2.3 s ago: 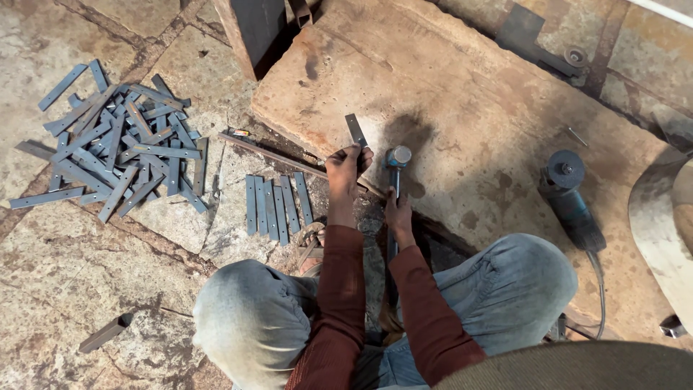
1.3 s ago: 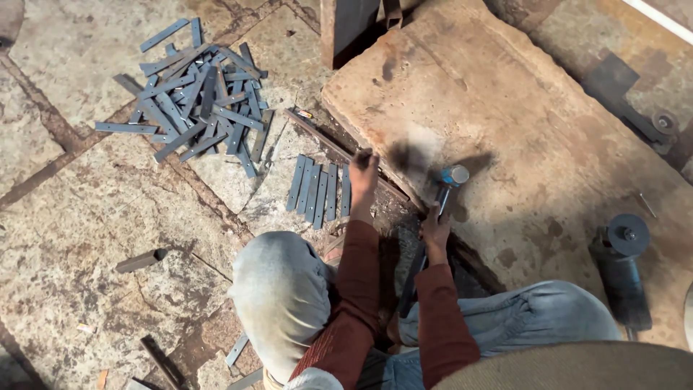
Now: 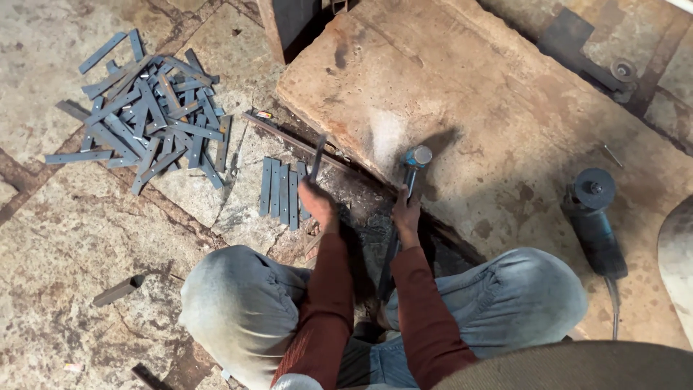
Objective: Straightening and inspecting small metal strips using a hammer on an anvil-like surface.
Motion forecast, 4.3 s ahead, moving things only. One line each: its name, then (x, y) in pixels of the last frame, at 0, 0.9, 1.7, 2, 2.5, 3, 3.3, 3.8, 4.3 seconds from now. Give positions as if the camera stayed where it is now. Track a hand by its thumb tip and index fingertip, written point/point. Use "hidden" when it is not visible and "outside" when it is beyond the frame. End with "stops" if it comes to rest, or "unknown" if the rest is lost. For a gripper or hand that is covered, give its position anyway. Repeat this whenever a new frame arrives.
hammer with blue head: (412, 179) (409, 176) (408, 177) (408, 177) (413, 179) (409, 176) (410, 179) (405, 147) (394, 144)
flat blue-grey metal strip: (317, 161) (367, 142) (372, 132) (373, 135) (370, 148) (372, 149) (381, 141) stops
left hand: (330, 179)/(325, 181) (363, 158)/(368, 160) (368, 140)/(376, 143) (369, 143)/(376, 146) (361, 162)/(371, 163) (368, 174)/(367, 177) (377, 169)/(373, 175) stops
right hand: (404, 184)/(400, 196) (402, 183)/(399, 194) (401, 184)/(401, 193) (400, 183)/(399, 193) (402, 185)/(401, 194) (401, 185)/(407, 194) (404, 188)/(405, 198) (402, 161)/(406, 173) (396, 158)/(401, 167)

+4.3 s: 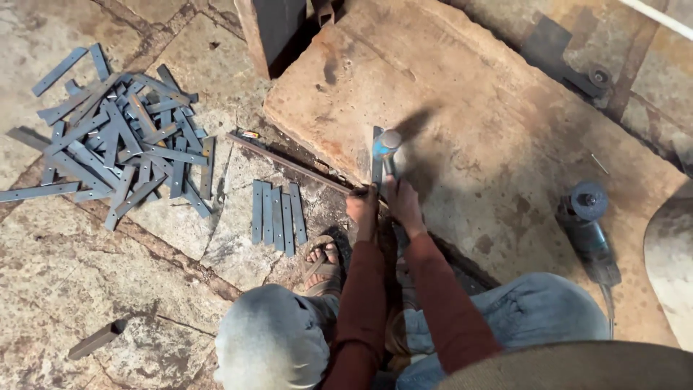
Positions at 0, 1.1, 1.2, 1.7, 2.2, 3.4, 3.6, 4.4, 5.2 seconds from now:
hammer with blue head: (389, 163) (395, 153) (403, 157) (388, 161) (399, 161) (405, 191) (406, 191) (408, 192) (402, 191)
left hand: (374, 185)/(367, 191) (372, 185)/(365, 190) (371, 185)/(365, 190) (371, 184)/(365, 190) (372, 184)/(365, 191) (376, 160)/(383, 163) (376, 158)/(382, 161) (381, 168)/(388, 167) (380, 162)/(384, 165)
right hand: (393, 177)/(397, 184) (395, 168)/(397, 179) (400, 170)/(396, 185) (392, 175)/(395, 183) (397, 178)/(398, 191) (404, 202)/(403, 210) (405, 202)/(404, 208) (405, 202)/(402, 214) (397, 210)/(400, 202)

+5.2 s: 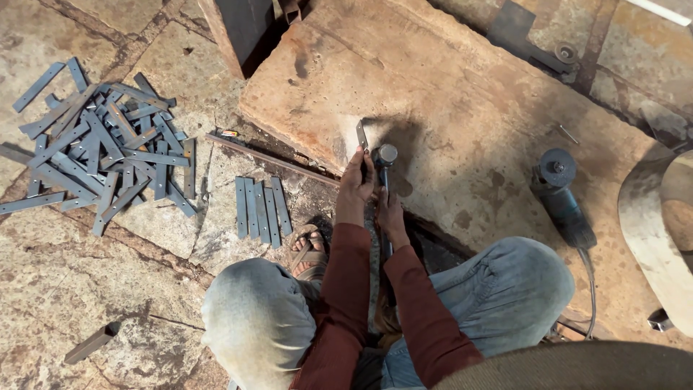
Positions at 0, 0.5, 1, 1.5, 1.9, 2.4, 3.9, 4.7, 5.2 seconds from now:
hammer with blue head: (384, 178) (384, 177) (384, 177) (386, 174) (386, 176) (390, 164) (380, 163) (392, 179) (390, 180)
flat blue-grey metal strip: (363, 141) (362, 140) (361, 139) (364, 144) (364, 154) (369, 155) (369, 154) (363, 144) (366, 146)
left hand: (359, 148)/(363, 151) (361, 150)/(366, 152) (359, 150)/(365, 152) (361, 159)/(366, 161) (363, 181)/(365, 183) (367, 181)/(364, 188) (368, 180)/(365, 185) (362, 154)/(366, 156) (364, 152)/(369, 155)
right hand: (381, 196)/(383, 188) (383, 191)/(379, 196) (380, 200)/(383, 185) (383, 186)/(389, 189) (384, 186)/(381, 200) (389, 176)/(389, 180) (388, 173)/(391, 181) (391, 189)/(388, 199) (387, 192)/(389, 197)

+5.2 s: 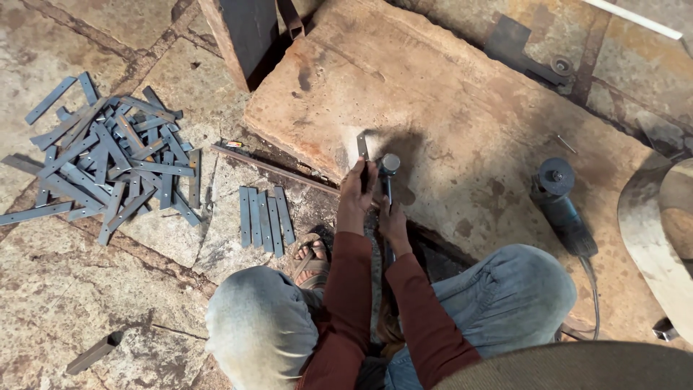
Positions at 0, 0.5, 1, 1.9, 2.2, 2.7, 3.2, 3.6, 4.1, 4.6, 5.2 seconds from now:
flat blue-grey metal strip: (364, 153) (367, 148) (365, 147) (153, 162) stops
flat blue-grey metal strip: (284, 214) (284, 214) (284, 214) (284, 214) (284, 214) (279, 207) (272, 196) (282, 180) (353, 156) (355, 153) (352, 159)
left hand: (361, 158)/(366, 161) (372, 159)/(370, 161) (372, 160)/(366, 161) (317, 183)/(308, 181) (296, 214)/(280, 213) (287, 228)/(277, 227) (283, 222)/(276, 221) (287, 192)/(290, 192) (345, 162)/(351, 163) (352, 164)/(356, 163) (341, 168)/(348, 163)

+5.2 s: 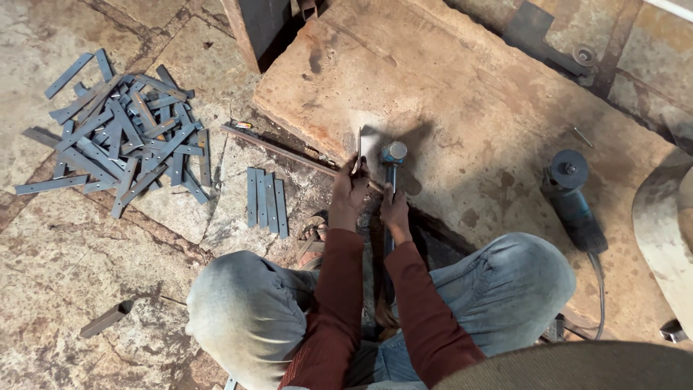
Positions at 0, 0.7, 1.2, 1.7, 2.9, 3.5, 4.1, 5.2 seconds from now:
hammer with blue head: (392, 174) (393, 176) (392, 176) (391, 157) (387, 142) (387, 137) (394, 179) (396, 185)
flat blue-grey metal strip: (360, 151) (364, 157) (362, 151) (366, 141) (366, 143) (370, 141) (370, 147) (372, 140)
left hand: (350, 160)/(358, 155) (357, 183)/(359, 180) (357, 179)/(355, 178) (361, 169)/(360, 176) (362, 170)/(358, 178) (365, 170)/(360, 178) (363, 171)/(363, 175) (371, 151)/(376, 154)
right hand: (386, 184)/(390, 194) (388, 186)/(392, 196) (388, 186)/(389, 199) (386, 173)/(386, 193) (386, 151)/(386, 164) (388, 148)/(389, 160) (392, 185)/(389, 197) (393, 195)/(391, 207)

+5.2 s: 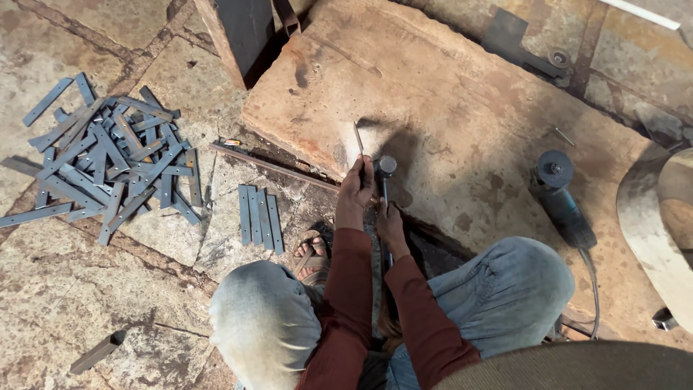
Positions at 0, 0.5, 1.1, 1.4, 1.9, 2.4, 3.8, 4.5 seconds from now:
hammer with blue head: (384, 187) (385, 187) (384, 187) (383, 170) (381, 145) (385, 169) (383, 175) (382, 178)
flat blue-grey metal strip: (360, 144) (358, 146) (352, 156) (354, 160) (355, 158) (355, 162) (361, 142) (355, 147)
left hand: (358, 156)/(363, 158) (354, 161)/(359, 163) (351, 182)/(355, 188) (355, 186)/(359, 193) (354, 184)/(358, 193) (353, 186)/(355, 193) (371, 152)/(365, 158) (355, 156)/(359, 158)
right hand: (383, 197)/(381, 209) (381, 197)/(379, 210) (381, 197)/(379, 210) (381, 183)/(382, 193) (380, 161)/(381, 178) (384, 180)/(387, 188) (381, 186)/(380, 201) (382, 188)/(383, 194)

